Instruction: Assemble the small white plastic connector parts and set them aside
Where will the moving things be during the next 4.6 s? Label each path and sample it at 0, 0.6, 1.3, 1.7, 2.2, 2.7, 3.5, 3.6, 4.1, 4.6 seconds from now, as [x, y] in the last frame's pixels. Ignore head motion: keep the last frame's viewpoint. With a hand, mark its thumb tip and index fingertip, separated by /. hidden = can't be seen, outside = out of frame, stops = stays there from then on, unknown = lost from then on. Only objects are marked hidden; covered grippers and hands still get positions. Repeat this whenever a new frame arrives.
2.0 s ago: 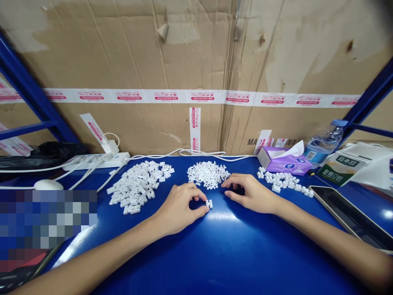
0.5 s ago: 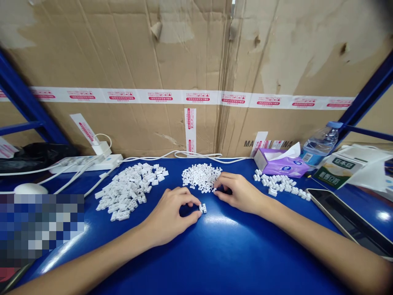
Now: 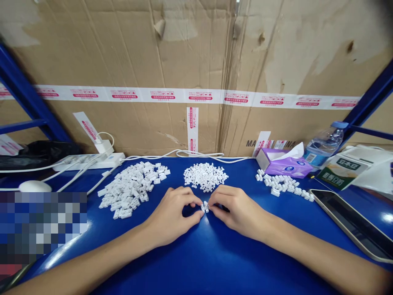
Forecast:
white plastic connector housing: [204, 207] [204, 208] [203, 209] [203, 209] [204, 209] [211, 200] stops
left hand: [202, 212]/[205, 210] [201, 212]/[205, 210] [202, 211]/[205, 211] [201, 213]/[203, 211] [200, 213]/[203, 212] [195, 202]/[199, 200] [190, 192]/[193, 194] [190, 192]/[192, 196] [190, 192]/[191, 196] [191, 194]/[195, 193]
right hand: [212, 206]/[208, 210] [213, 209]/[209, 214] [210, 213]/[206, 212] [210, 213]/[206, 212] [210, 213]/[206, 212] [216, 204]/[213, 199] [217, 203]/[210, 193] stops

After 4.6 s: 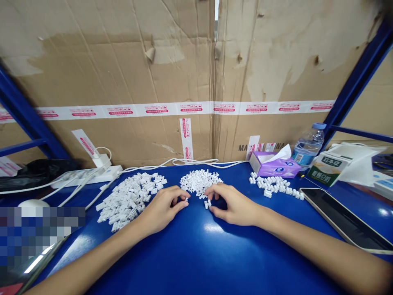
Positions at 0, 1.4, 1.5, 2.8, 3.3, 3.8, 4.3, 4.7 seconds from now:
white plastic connector housing: [208, 204] [200, 214] stops
small white plastic lever: [187, 199] [197, 212] stops
left hand: [187, 201]/[191, 200] [200, 219]/[203, 217] [200, 218]/[203, 217] [203, 220]/[206, 216] [202, 221]/[207, 214] [200, 219]/[201, 211] [198, 217]/[201, 218] [197, 217]/[201, 222]
right hand: [213, 209]/[205, 199] [206, 220]/[201, 211] [206, 220]/[201, 211] [205, 221]/[200, 211] [206, 221]/[200, 209] stops

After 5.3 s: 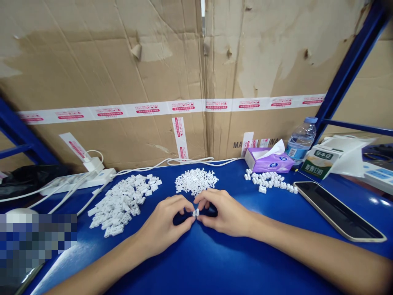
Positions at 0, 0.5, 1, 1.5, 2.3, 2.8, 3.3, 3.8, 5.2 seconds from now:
white plastic connector housing: [196, 213] [195, 212] [196, 211] [201, 204] [201, 205] [201, 205] [217, 197] [231, 191] hidden
left hand: [191, 216]/[194, 215] [193, 209]/[197, 216] [193, 207]/[193, 218] [191, 215]/[193, 202] unknown
right hand: [201, 219]/[194, 208] [201, 216]/[195, 207] [204, 216]/[196, 207] [207, 211]/[198, 198] [203, 219]/[210, 189] [203, 219]/[211, 189] [205, 222]/[197, 209] [236, 193]/[227, 193] [226, 195]/[217, 195]

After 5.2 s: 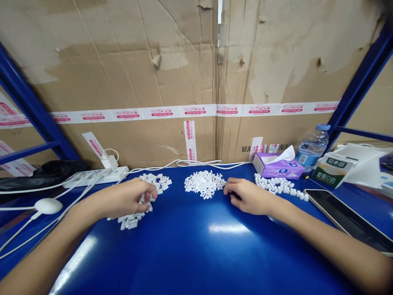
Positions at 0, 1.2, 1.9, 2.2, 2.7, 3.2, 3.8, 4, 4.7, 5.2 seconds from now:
white plastic connector housing: [149, 199] [201, 211] [211, 207] stops
left hand: [147, 205]/[153, 202] [197, 214]/[204, 204] [208, 211]/[208, 206] [210, 211]/[211, 209] stops
right hand: [234, 197]/[225, 197] [232, 197]/[224, 197] [230, 196]/[223, 195] [225, 197]/[212, 189] [221, 199]/[207, 193] [214, 202]/[208, 198] [214, 202]/[207, 200] [215, 201]/[211, 201] [223, 197]/[214, 192] [225, 193]/[219, 193]

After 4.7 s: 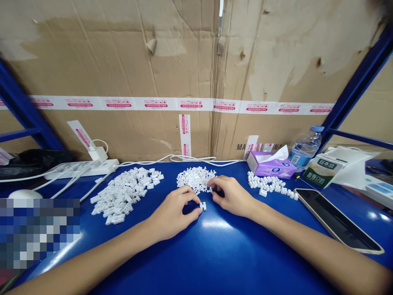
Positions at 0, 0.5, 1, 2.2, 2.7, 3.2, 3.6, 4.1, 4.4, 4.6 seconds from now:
small white plastic lever: hidden [213, 189] [203, 205] stops
right hand: [215, 193]/[207, 189] [217, 190]/[211, 190] [204, 209]/[203, 211] [203, 207]/[203, 209] [204, 207]/[204, 209] [204, 210]/[204, 212] stops

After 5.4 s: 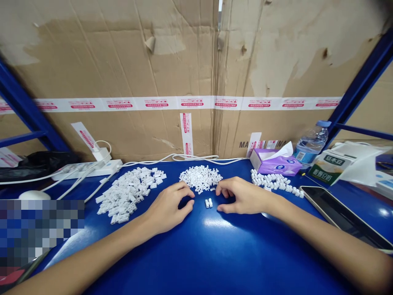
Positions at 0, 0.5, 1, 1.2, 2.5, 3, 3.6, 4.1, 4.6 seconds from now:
small white plastic lever: hidden hidden [199, 195] [197, 199] [200, 206] stops
left hand: [192, 200]/[196, 200] [192, 200]/[197, 197] [193, 200]/[202, 196] [194, 199]/[197, 203] [204, 212]/[206, 212] [205, 211]/[207, 212] [206, 211]/[210, 210] [206, 211]/[207, 213] [206, 213]/[207, 211]
right hand: [219, 210]/[218, 199] [219, 209]/[218, 200] [218, 209]/[218, 200] [215, 208]/[213, 199] [209, 212]/[207, 209] stops

